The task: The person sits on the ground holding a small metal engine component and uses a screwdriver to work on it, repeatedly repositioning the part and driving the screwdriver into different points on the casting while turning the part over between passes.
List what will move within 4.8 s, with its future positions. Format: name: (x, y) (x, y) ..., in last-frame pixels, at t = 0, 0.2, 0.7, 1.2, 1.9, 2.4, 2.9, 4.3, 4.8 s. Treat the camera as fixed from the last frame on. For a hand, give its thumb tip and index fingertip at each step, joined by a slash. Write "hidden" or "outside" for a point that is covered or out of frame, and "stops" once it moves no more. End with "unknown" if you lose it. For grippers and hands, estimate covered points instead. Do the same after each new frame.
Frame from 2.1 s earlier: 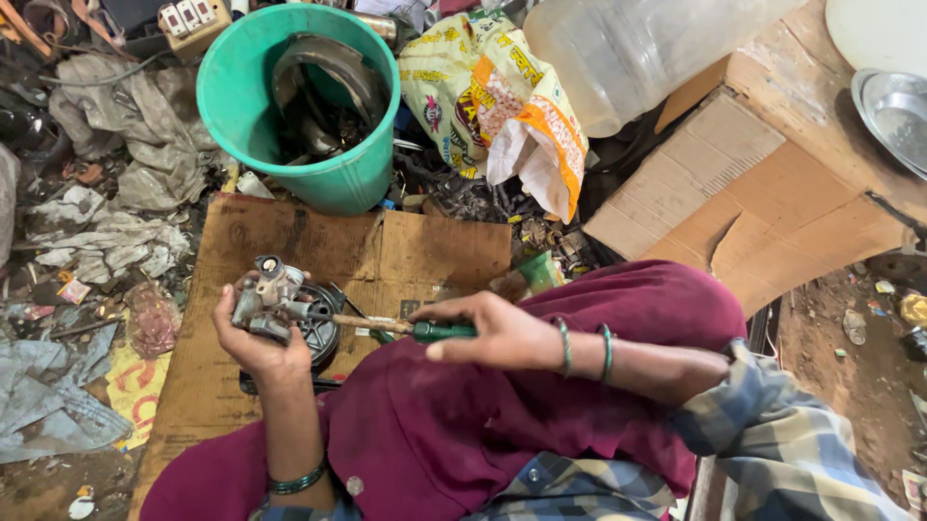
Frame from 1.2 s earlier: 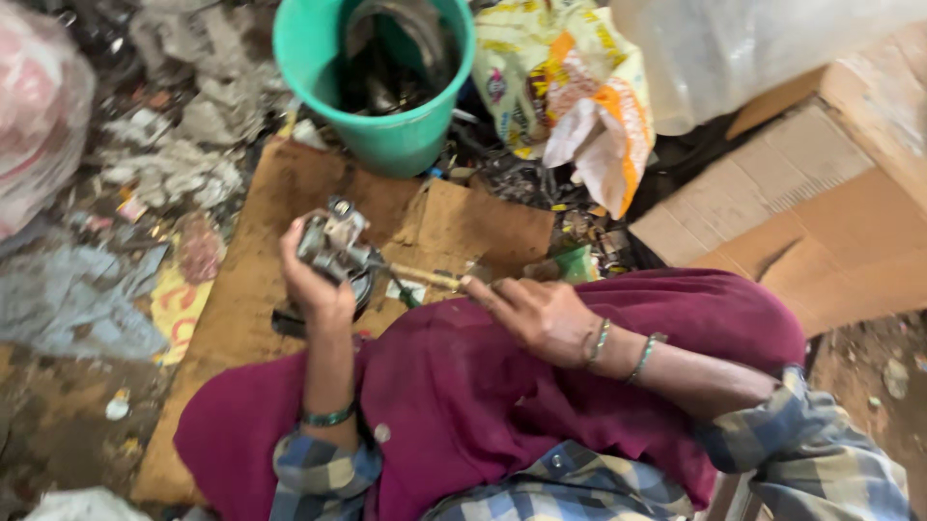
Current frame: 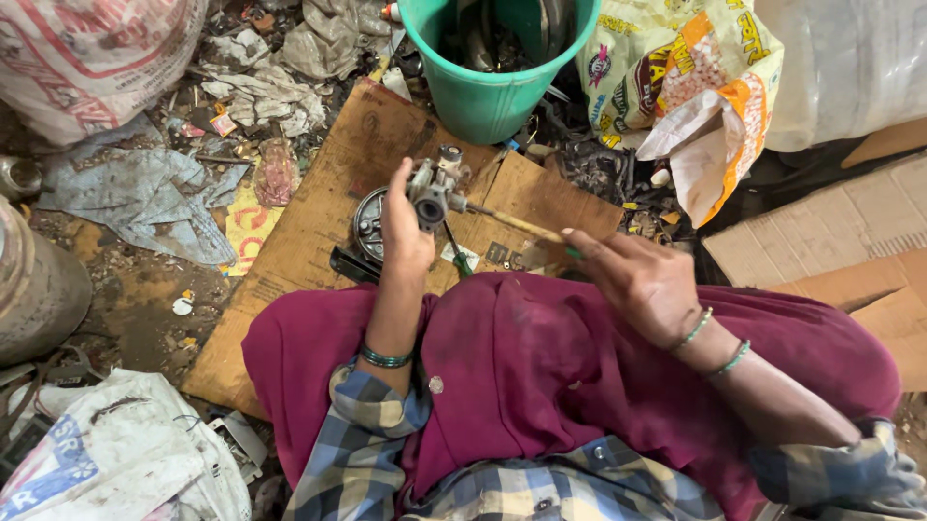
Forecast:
metal carburetor body: (436, 184) (429, 186) (428, 180) (454, 181) (442, 172) (438, 168) (430, 165) (440, 164) (441, 163)
long green-handled screwdriver: (547, 236) (559, 229) (550, 235) (547, 244) (539, 235) (559, 213) (550, 231) (560, 226) (564, 225)
left hand: (402, 161)/(419, 159) (400, 167)/(408, 157) (406, 160)/(409, 158) (447, 170)/(444, 162) (409, 163)/(422, 164) (409, 162)/(415, 161) (402, 162)/(404, 161) (413, 162)/(416, 153) (427, 164)/(419, 140)
right hand: (581, 265)/(569, 229) (595, 264)/(588, 222) (584, 266)/(579, 227) (571, 274)/(564, 235) (573, 275)/(563, 228) (590, 260)/(595, 214) (582, 270)/(575, 229) (595, 268)/(592, 229) (597, 266)/(593, 227)

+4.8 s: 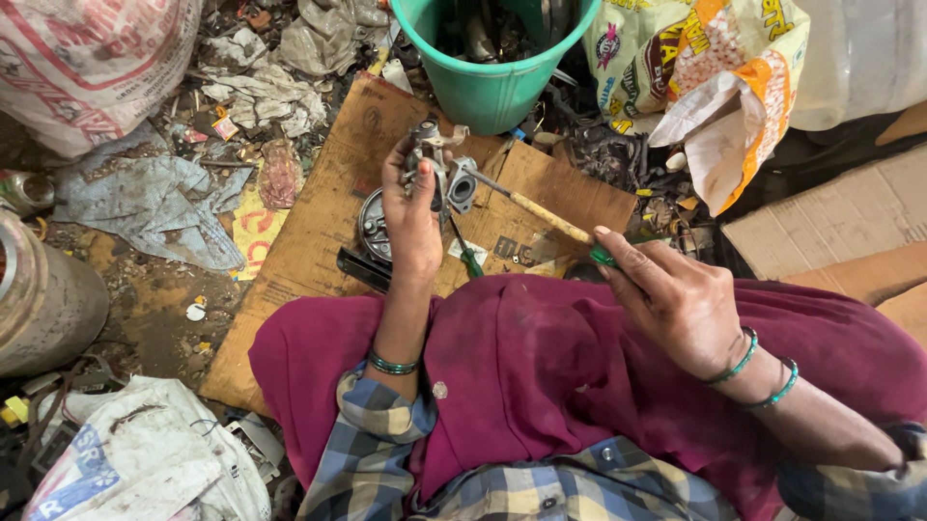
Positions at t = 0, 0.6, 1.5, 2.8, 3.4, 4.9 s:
metal carburetor body: (439, 164) (429, 167) (414, 158) (405, 176) (390, 173) (368, 167)
long green-handled screwdriver: (568, 229) (562, 241) (544, 234) (555, 262) (551, 242) (518, 248)
left hand: (423, 166)/(415, 141) (447, 177)/(411, 140) (434, 174)/(400, 138) (433, 236)/(366, 146) (423, 228)/(353, 144) (383, 209)/(335, 151)
right hand: (604, 271)/(599, 231) (587, 282)/(594, 238) (588, 281)/(580, 234) (597, 254)/(586, 306) (591, 259)/(593, 273) (585, 276)/(545, 263)

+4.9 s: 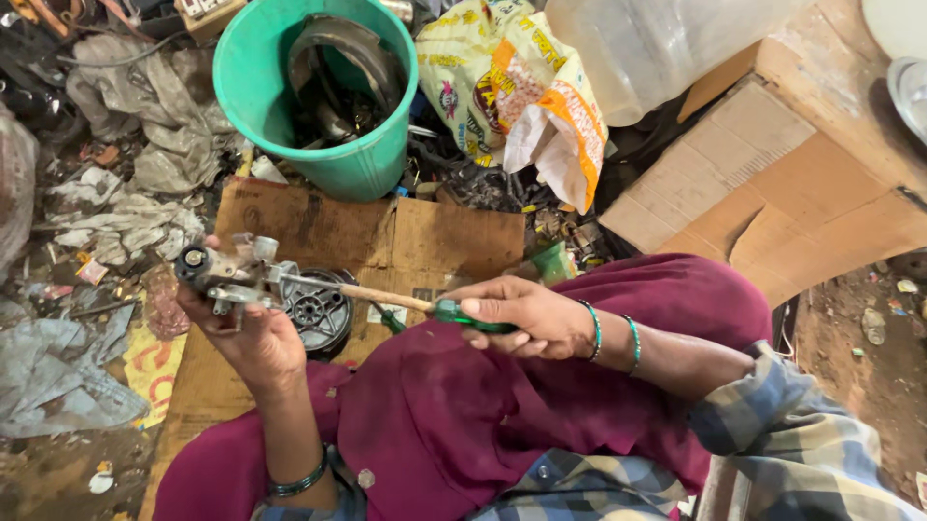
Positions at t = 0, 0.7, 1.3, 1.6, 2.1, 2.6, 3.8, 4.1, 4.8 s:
metal carburetor body: (235, 275) (256, 260) (253, 280) (285, 305) (294, 311) (345, 328) (300, 261) (302, 258) (277, 265)
long green-handled screwdriver: (406, 301) (432, 284) (445, 282) (448, 288) (451, 292) (459, 297) (437, 280) (438, 279) (445, 269)
left hand: (260, 310)/(199, 269) (290, 294)/(220, 256) (306, 318)/(199, 271) (340, 341)/(233, 296) (352, 347)/(245, 306) (405, 359)/(315, 333) (310, 254)/(275, 247) (314, 250)/(278, 246) (237, 264)/(249, 270)
right hand: (470, 306)/(436, 305) (496, 267)/(461, 274) (481, 294)/(482, 280) (472, 304)/(469, 284) (469, 314)/(473, 281) (458, 316)/(467, 286) (482, 302)/(482, 293) (489, 304)/(485, 290) (497, 298)/(492, 274)

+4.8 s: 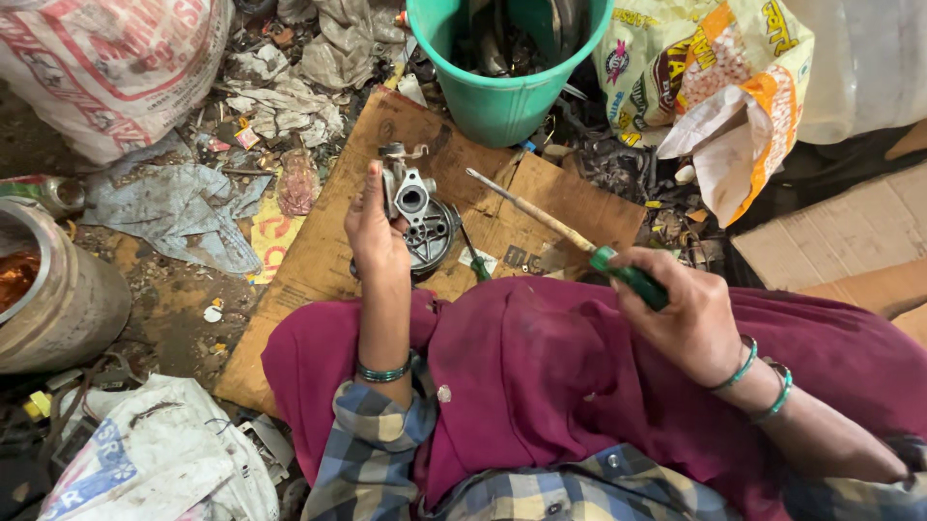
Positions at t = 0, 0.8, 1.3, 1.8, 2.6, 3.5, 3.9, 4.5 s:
metal carburetor body: (406, 182) (414, 184) (424, 189) (426, 227) (437, 223) (398, 183) (399, 184) (406, 184)
left hand: (373, 170)/(380, 179) (382, 165)/(393, 169) (394, 166)/(404, 162) (364, 184)/(422, 180) (395, 195)/(428, 184) (357, 179)/(379, 164) (351, 186)/(377, 163) (358, 184)/(387, 164)
right hand: (617, 284)/(622, 259) (620, 271)/(605, 248) (636, 259)/(606, 249) (640, 260)/(610, 251) (635, 263)/(608, 251) (619, 264)/(601, 252) stops

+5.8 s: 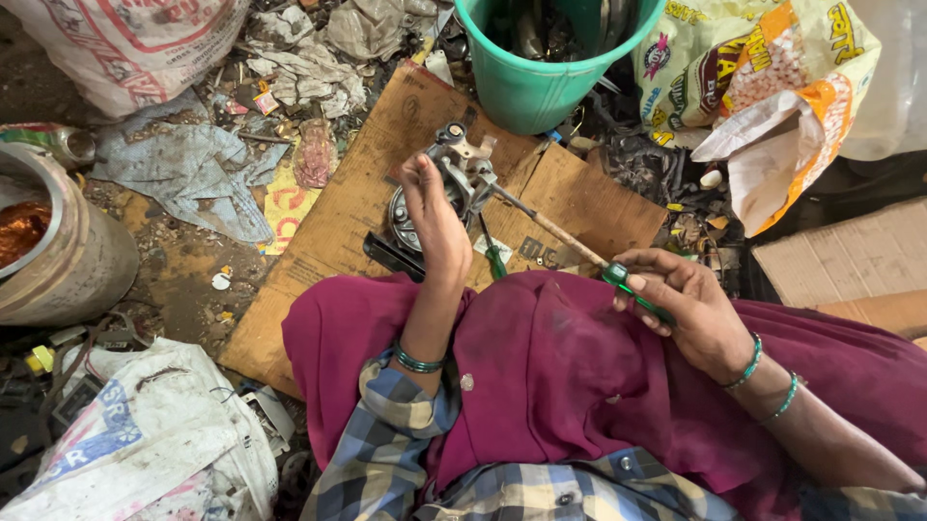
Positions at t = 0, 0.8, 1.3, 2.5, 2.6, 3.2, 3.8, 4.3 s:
metal carburetor body: (462, 165) (532, 265) (486, 233) (427, 194) (423, 193) (412, 186) (395, 186) (393, 190)
long green-handled screwdriver: (585, 252) (587, 290) (579, 276) (575, 250) (581, 253) (563, 241) (553, 243) (546, 248)
left hand: (422, 162)/(435, 163) (536, 321)/(501, 263) (473, 272)/(436, 222) (380, 173)/(408, 162) (374, 175)/(403, 162) (372, 165)/(394, 158) (350, 176)/(381, 166) (349, 180)/(378, 170)
right hand: (635, 282)/(618, 265) (596, 304)/(590, 278) (600, 299)/(604, 271) (605, 288)/(620, 254) (620, 288)/(612, 254) (607, 294)/(600, 247) (605, 291)/(621, 260) (596, 291)/(591, 264)

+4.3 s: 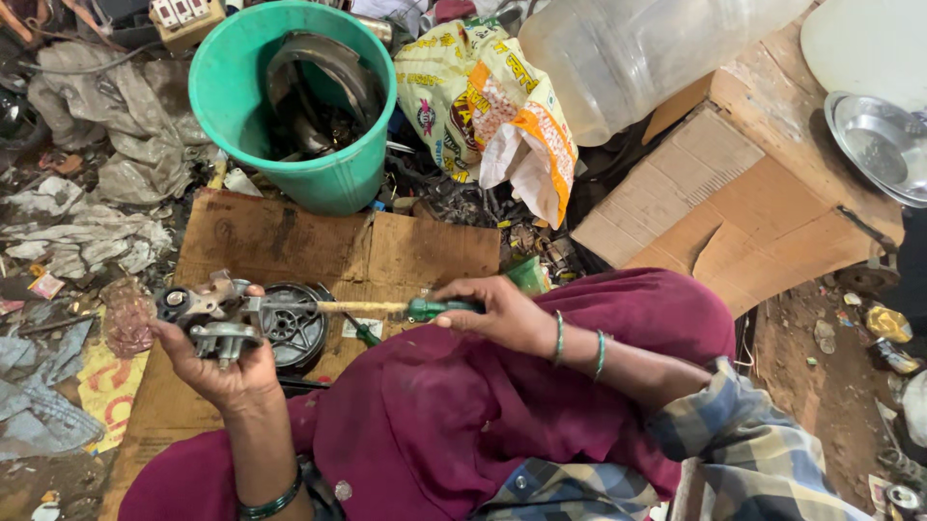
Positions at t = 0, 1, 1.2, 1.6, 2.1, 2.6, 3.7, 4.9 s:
metal carburetor body: (211, 317) (216, 314) (224, 314) (254, 289) (254, 290) (252, 296) (242, 297) (251, 284)
long green-handled screwdriver: (380, 307) (375, 313) (387, 327) (394, 290) (399, 298) (408, 305) (396, 301) (399, 292)
left hand: (154, 329)/(185, 305) (152, 317)/(187, 295) (161, 324)/(194, 296) (198, 293)/(220, 268) (198, 295)/(223, 268) (191, 302)/(215, 274) (188, 302)/(210, 278) (192, 288)/(215, 265)
right hand: (437, 324)/(426, 302) (432, 338)/(420, 303) (455, 320)/(431, 324) (448, 312)/(438, 270) (452, 323)/(434, 278) (457, 315)/(440, 295) (449, 305)/(440, 296) (452, 320)/(436, 286)

